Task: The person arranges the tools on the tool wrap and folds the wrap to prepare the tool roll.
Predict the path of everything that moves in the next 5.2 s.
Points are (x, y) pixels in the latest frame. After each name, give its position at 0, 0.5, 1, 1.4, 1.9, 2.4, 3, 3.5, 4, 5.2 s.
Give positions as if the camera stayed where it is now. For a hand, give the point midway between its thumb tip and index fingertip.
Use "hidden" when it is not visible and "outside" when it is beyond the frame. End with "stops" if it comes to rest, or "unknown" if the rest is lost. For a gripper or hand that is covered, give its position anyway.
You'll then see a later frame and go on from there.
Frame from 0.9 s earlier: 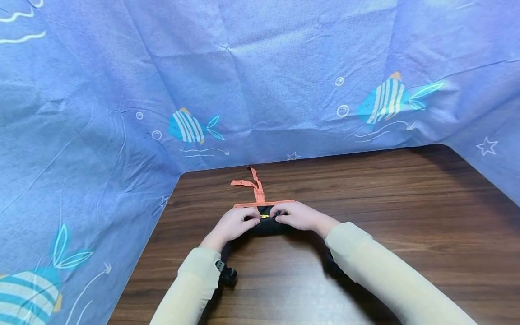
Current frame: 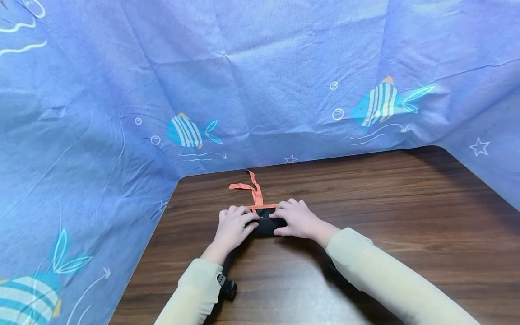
black tool roll with orange ties: (265, 224) (265, 221) (265, 221) (266, 222) (267, 224) (265, 223) (265, 217) (265, 214) (265, 212) (264, 209)
left hand: (259, 223) (259, 223) (259, 224) (259, 225) (260, 223) (259, 219) (258, 217) (257, 214) (257, 212) (242, 212)
right hand: (271, 226) (273, 222) (275, 221) (276, 223) (276, 221) (270, 225) (271, 217) (274, 214) (275, 214) (286, 207)

